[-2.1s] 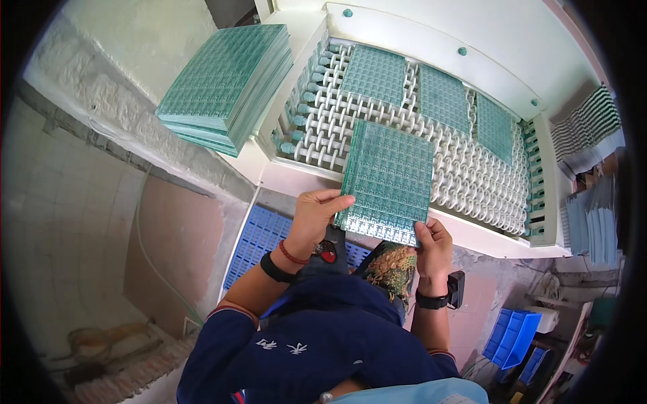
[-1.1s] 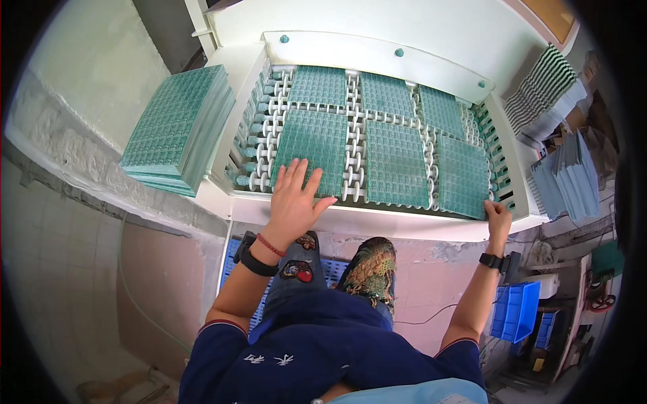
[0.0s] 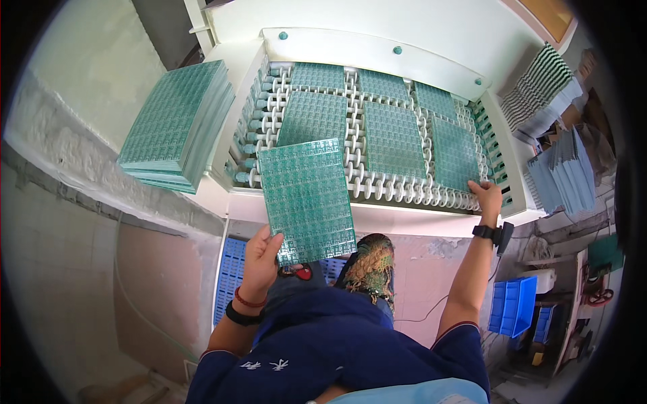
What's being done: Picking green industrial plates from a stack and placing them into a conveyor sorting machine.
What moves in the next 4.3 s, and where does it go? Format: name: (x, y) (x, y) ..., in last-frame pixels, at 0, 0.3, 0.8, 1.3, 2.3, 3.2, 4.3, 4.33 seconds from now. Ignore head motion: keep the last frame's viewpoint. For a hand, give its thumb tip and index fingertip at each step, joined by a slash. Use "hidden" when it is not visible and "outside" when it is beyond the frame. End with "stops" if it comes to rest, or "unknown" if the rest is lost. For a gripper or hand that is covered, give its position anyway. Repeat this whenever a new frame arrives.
green circuit plate: (306, 202) (301, 202) (316, 206) (314, 196) (303, 172) stops
green circuit plate: (455, 157) (431, 133) stops
green circuit plate: (455, 157) (464, 155) (389, 197) (398, 194) (383, 181) stops
green circuit plate: hidden hidden hidden hidden hidden (187, 114) (313, 200) (314, 200)
left hand: (280, 234)/(289, 220) (276, 234)/(286, 221) (282, 225)/(292, 217) (280, 221)/(285, 212) (150, 206)/(138, 198) (178, 178)/(145, 168) (296, 222)/(301, 202) (293, 223)/(298, 203)
right hand: (469, 184)/(481, 186) (489, 180)/(488, 183) (427, 230)/(428, 231) (428, 233)/(431, 235) (472, 218)/(467, 220) (233, 104)/(240, 117) (410, 204)/(408, 205) (421, 198)/(418, 200)

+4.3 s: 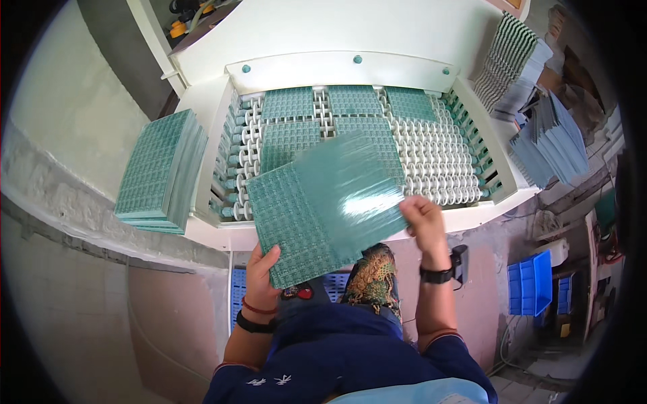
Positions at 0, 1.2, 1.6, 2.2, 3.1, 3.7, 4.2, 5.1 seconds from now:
green circuit plate: (351, 194) (390, 127) stops
green circuit plate: (295, 224) (283, 229) (276, 238) (287, 231) (430, 189) (454, 187) (424, 194) (296, 224)
green circuit plate: hidden hidden hidden hidden (295, 190) (279, 122) stops
green circuit plate: hidden hidden hidden hidden (381, 187) (373, 174) (375, 165) (341, 123)
green circuit plate: hidden hidden hidden hidden (420, 186) (407, 147) stops
left hand: (278, 249)/(281, 230) (295, 258)/(299, 238) (281, 255)/(294, 242) (280, 239)/(292, 234) (314, 236)/(303, 208) (374, 237)/(373, 212) (390, 221)/(381, 192) (279, 272)/(295, 272)
right hand: (401, 204)/(399, 207) (359, 248)/(357, 246) (357, 251)/(356, 252) (357, 245)/(355, 244) (470, 210)/(466, 214) (496, 220)/(491, 218) (480, 225)/(475, 222) (357, 250)/(353, 246)

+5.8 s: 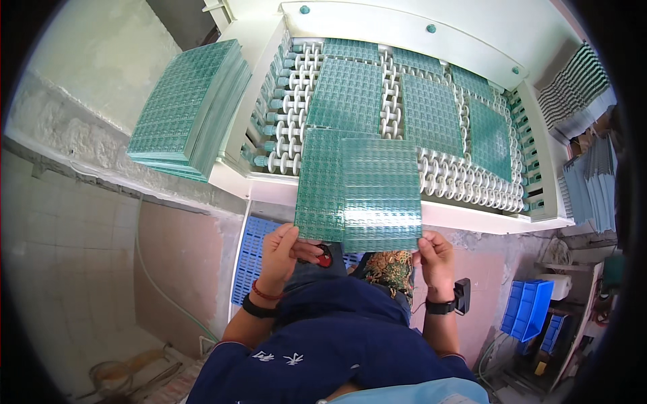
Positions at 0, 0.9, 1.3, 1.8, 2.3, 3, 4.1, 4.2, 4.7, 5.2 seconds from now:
green circuit plate: (381, 195) (442, 192) (410, 179) stops
green circuit plate: (326, 186) (334, 170) (339, 100) stops
green circuit plate: hidden hidden hidden (177, 103) (178, 105) (353, 198) (503, 151) (495, 143) stops
green circuit plate: hidden hidden hidden hidden hidden hidden (351, 192) (356, 193) (365, 197) (369, 190)
left hand: (293, 229)/(309, 230) (286, 206)/(300, 210) (215, 199)/(223, 191) (146, 147)/(135, 148) (164, 162)/(133, 157) (289, 217)/(336, 194) (318, 220)/(326, 197) (320, 219)/(328, 196) (332, 219)/(341, 201) (324, 228)/(345, 225)
right hand: (422, 239)/(417, 235) (465, 234)/(460, 234) (488, 234)/(484, 228) (357, 167)/(363, 159) (203, 115)/(239, 112) (431, 219)/(424, 213) (516, 172)/(520, 174) (512, 174)/(520, 173) (405, 240)/(403, 240) (404, 235)/(401, 239)

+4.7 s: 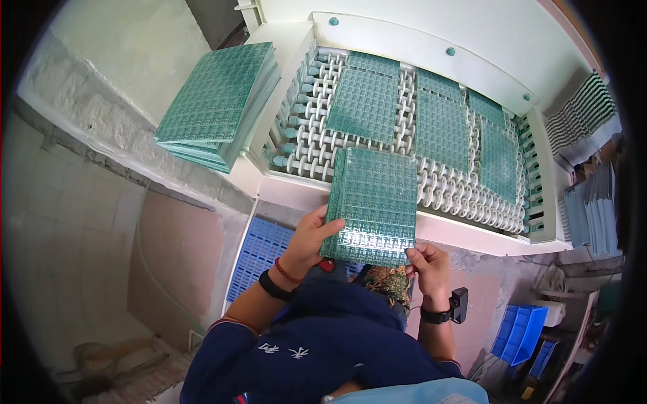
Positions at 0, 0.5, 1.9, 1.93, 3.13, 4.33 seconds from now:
green circuit plate: (374, 206) (378, 200) (496, 211) (497, 210) (466, 133) (466, 133)
green circuit plate: hidden (339, 195) (360, 115) stops
green circuit plate: hidden (349, 197) (425, 126) stops
left hand: (342, 223)/(351, 207) (334, 231)/(353, 230) (287, 202)/(300, 206) (287, 204)/(300, 206) (239, 217)/(267, 202) (288, 372)/(287, 370)
right hand: (409, 250)/(407, 250) (408, 245)/(405, 249) (516, 247)/(511, 251) (519, 249)/(514, 252) (293, 141)/(284, 140) unknown

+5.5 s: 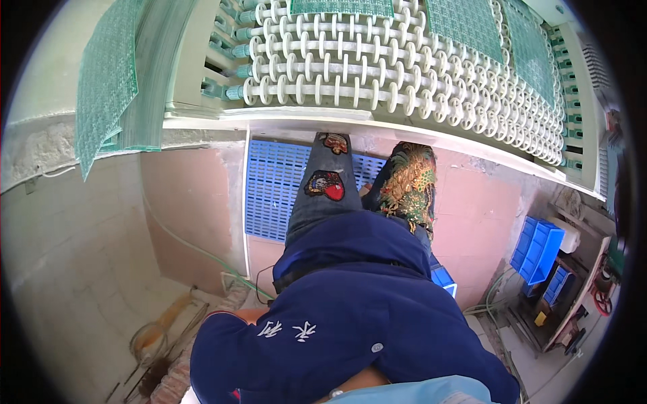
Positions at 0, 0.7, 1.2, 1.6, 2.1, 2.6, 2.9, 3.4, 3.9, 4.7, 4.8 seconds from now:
green circuit plate: (106, 81) (106, 81) (106, 81) (106, 81) (106, 81) (106, 81) (106, 81) (106, 81) (89, 82) (365, 96) (369, 92)
left hand: (281, 318)/(279, 315) (279, 316)/(277, 314) (279, 317)/(277, 315) (278, 316)/(277, 314) (277, 317)/(276, 316) (277, 312)/(276, 311) (290, 307)/(288, 306) (208, 227)/(205, 214) (83, 148)/(75, 142) (298, 120)/(326, 98) (310, 115)/(331, 95)

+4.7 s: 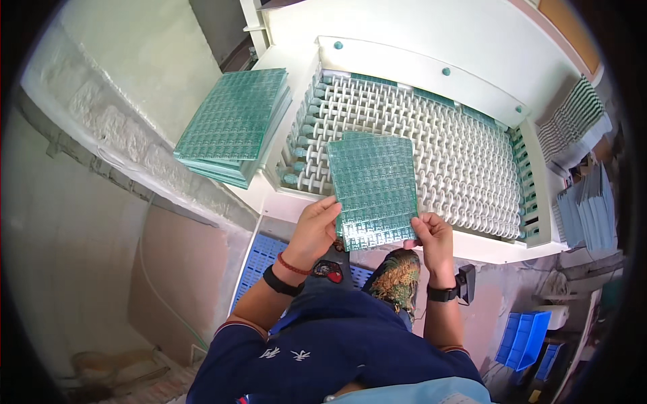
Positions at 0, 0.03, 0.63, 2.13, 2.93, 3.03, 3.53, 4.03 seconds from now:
green circuit plate: (376, 192) (378, 191) (417, 162) (488, 153) stops
green circuit plate: hidden hidden (359, 150) (367, 110) stops
green circuit plate: hidden hidden (405, 161) (431, 129) stops
green circuit plate: hidden hidden hidden (344, 158) (330, 186) (331, 185) (356, 171) (363, 165)
green circuit plate: hidden hidden hidden (236, 111) (224, 117) (228, 117) (431, 192) (488, 209)
green circuit plate: hidden hidden hidden hidden hidden hidden (423, 189) (436, 186)
left hand: (336, 202)/(352, 193) (342, 202)/(355, 193) (346, 153)/(350, 155) (369, 204)/(348, 165) (382, 235)/(368, 202) (380, 233)/(367, 200) (384, 222)/(369, 188) (406, 235)/(407, 207)
right hand: (416, 217)/(413, 219) (418, 218)/(415, 219) (447, 186)/(445, 191) (388, 176)/(393, 170) (253, 136)/(274, 142) (265, 132)/(276, 146) (458, 224)/(455, 231) (506, 244)/(502, 246)

